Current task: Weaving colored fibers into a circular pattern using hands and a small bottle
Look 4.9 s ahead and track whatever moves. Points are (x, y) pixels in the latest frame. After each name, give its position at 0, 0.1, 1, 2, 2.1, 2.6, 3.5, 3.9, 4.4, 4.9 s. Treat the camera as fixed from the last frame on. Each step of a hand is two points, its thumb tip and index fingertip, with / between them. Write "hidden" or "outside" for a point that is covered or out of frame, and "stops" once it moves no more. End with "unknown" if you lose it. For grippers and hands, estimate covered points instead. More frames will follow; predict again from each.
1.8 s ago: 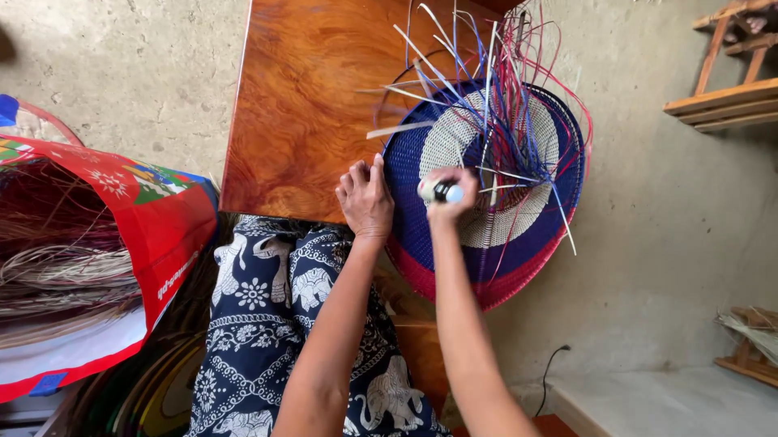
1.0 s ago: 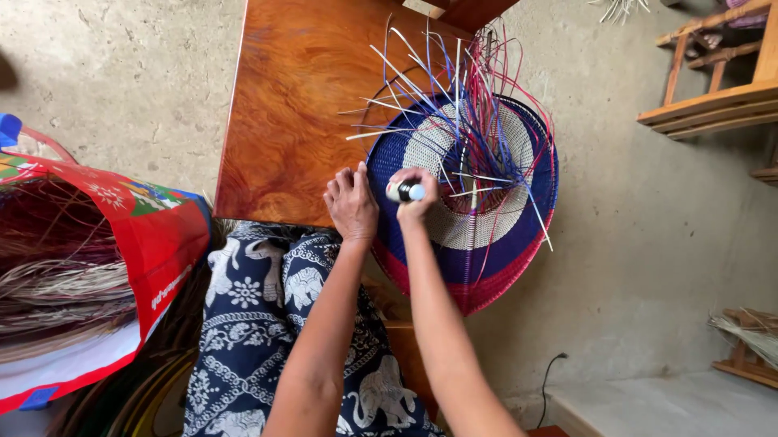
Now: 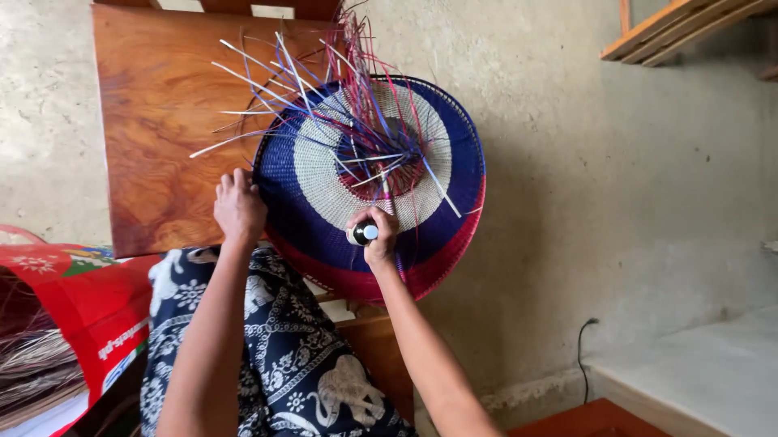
round blue, white and red woven piece with loose fibers: (371, 182) (370, 179) (337, 187) (345, 183) (344, 182) (335, 165) stops
small dark bottle with pale blue cap: (361, 233) (350, 233) (271, 211) (291, 199) (288, 183) (280, 144) (270, 182) (268, 199) (278, 167) (294, 146)
left hand: (256, 188)/(248, 181) (255, 188)/(248, 180) (242, 188)/(241, 164) stops
right hand: (372, 207)/(354, 224) (362, 205)/(344, 223) (281, 187)/(264, 199) (300, 171)/(284, 185) (300, 157)/(283, 169) (290, 121)/(275, 134) (284, 156)/(265, 172) (280, 170)/(264, 190) (293, 142)/(274, 159) (314, 119)/(290, 135)

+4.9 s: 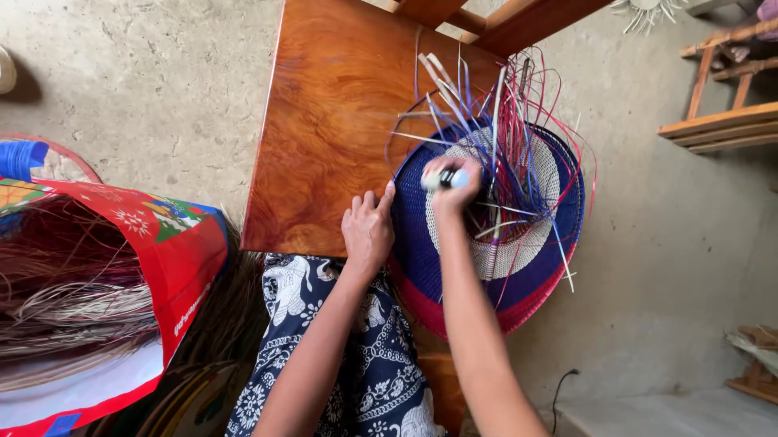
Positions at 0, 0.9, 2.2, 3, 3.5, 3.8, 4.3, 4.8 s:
small dark bottle with pale blue cap: (445, 180) (459, 149) (435, 175) (424, 227) (450, 224) (475, 178) (468, 183) (462, 232)
right hand: (477, 161)/(445, 167) (488, 132)/(462, 137) (463, 154)/(433, 164) (454, 207)/(423, 217) (478, 205)/(449, 211) (504, 162)/(477, 165) (496, 165)/(468, 170) (489, 216)/(464, 222)

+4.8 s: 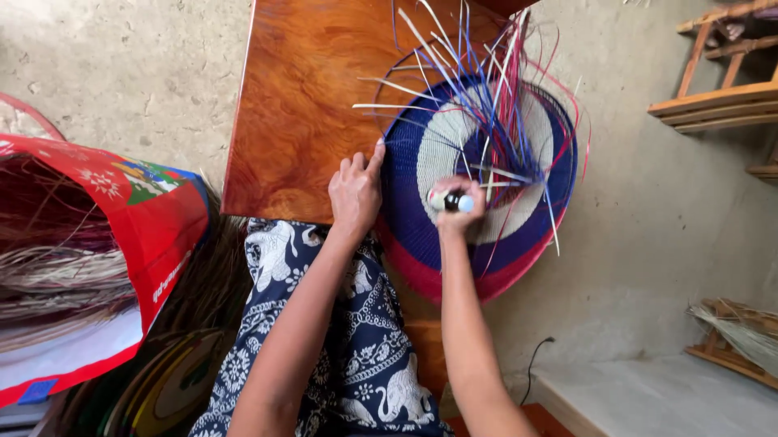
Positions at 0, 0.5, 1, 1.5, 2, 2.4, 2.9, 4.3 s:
round blue, white and red woven piece with loose fibers: (479, 182) (478, 183) (474, 184) (473, 188) (476, 181) (477, 180) (478, 178) (497, 194)
small dark bottle with pale blue cap: (451, 202) (430, 199) (418, 229) (452, 237) (459, 217) (450, 181) (452, 170) (430, 223)
left hand: (375, 170)/(382, 147) (374, 173)/(380, 150) (374, 174)/(374, 151) (370, 175)/(372, 152) (372, 170)/(373, 147) (372, 170)/(374, 146) (373, 170)/(376, 146) (400, 202)/(399, 172)
right hand: (478, 185)/(453, 191) (457, 179)/(429, 189) (443, 206)/(417, 217) (480, 221)/(456, 228) (486, 196)/(462, 204) (478, 161)/(450, 171) (479, 150)/(454, 159) (450, 203)/(427, 214)

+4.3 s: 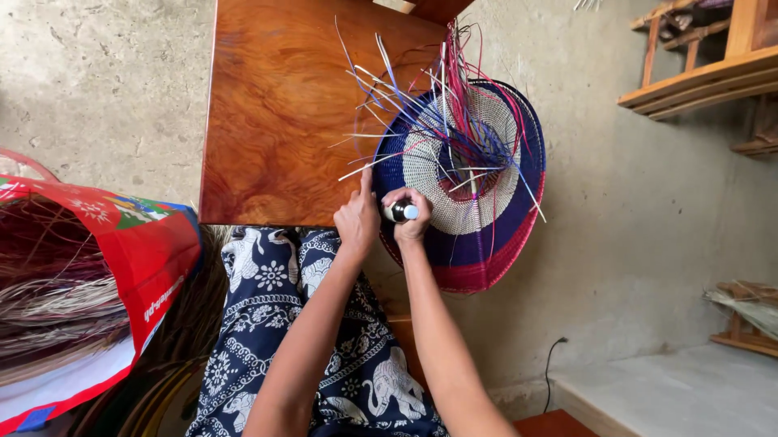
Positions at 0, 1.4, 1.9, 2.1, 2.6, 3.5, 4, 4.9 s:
round blue, white and red woven piece with loose fibers: (461, 180) (461, 190) stops
small dark bottle with pale blue cap: (399, 211) (402, 150) (423, 155) (425, 159) (436, 155) (414, 153) (412, 148) (410, 142)
left hand: (372, 198)/(367, 169) (364, 216)/(364, 181) stops
right hand: (416, 191)/(396, 203) (426, 130)/(399, 138) (446, 138)/(423, 145) (449, 141)/(427, 148) (459, 137)/(441, 142) (437, 135)/(413, 141) (436, 127)/(410, 135) (437, 119)/(420, 131)

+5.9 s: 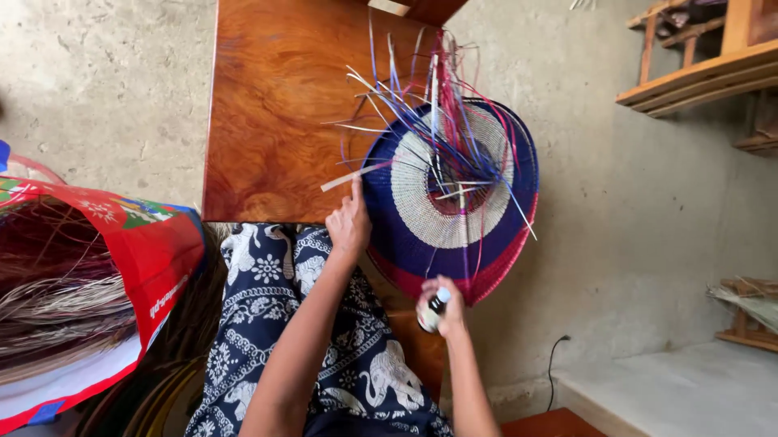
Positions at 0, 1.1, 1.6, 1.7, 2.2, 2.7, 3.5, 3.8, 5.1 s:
round blue, white and red woven piece with loose fibers: (451, 197) (523, 249) (528, 231) (508, 162) outside (140, 113) (248, 99) (462, 138) (481, 146)
small dark bottle with pale blue cap: (434, 308) (556, 396) (579, 396) (580, 385) (548, 322) (432, 220) (471, 234) (514, 291) (401, 278)
left hand: (354, 212)/(356, 177) (456, 222)/(480, 161) (401, 166)/(408, 160) (309, 149)/(311, 146) outside (111, 227)/(100, 232) (144, 226)/(127, 224) (323, 191)/(310, 180) (375, 129)/(363, 131)
right hand: (438, 276)/(423, 284) (562, 371)/(561, 375) (613, 374)/(594, 353) (619, 366)/(595, 349) (588, 303)/(560, 298) (470, 188)/(434, 215) (497, 201)/(471, 221) (546, 266)/(519, 273) (383, 257)/(362, 240)

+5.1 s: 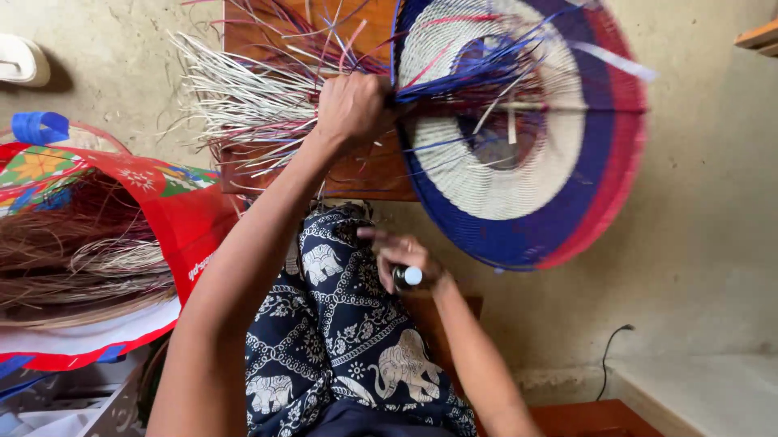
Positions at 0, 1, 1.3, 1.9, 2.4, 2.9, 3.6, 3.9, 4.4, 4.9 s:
round blue, white and red woven piece with loose fibers: (515, 119) (468, 118) (471, 118) (465, 115) (460, 110) (453, 108) (455, 111) (451, 106) (454, 106) (450, 93)
small dark bottle with pale blue cap: (405, 276) (565, 273) (550, 245) (439, 199) (405, 158) (393, 135) (397, 133) (395, 197) (376, 176) (369, 157)
left hand: (385, 100)/(373, 103) (343, 109)/(354, 114) (349, 99)/(346, 105) (346, 85)/(342, 84) (344, 86)/(347, 87) (343, 78)/(348, 82) (343, 75)/(350, 81) (343, 75)/(350, 81) (343, 71)/(349, 79) (341, 65)/(348, 73)
right hand: (384, 252)/(363, 231) (584, 252)/(580, 249) (597, 236)/(563, 237) (462, 173)/(437, 189) (428, 133)/(404, 152) (423, 110)/(394, 125) (430, 113)/(401, 122) (424, 164)/(398, 177) (405, 144)/(379, 158) (399, 129)/(375, 140)

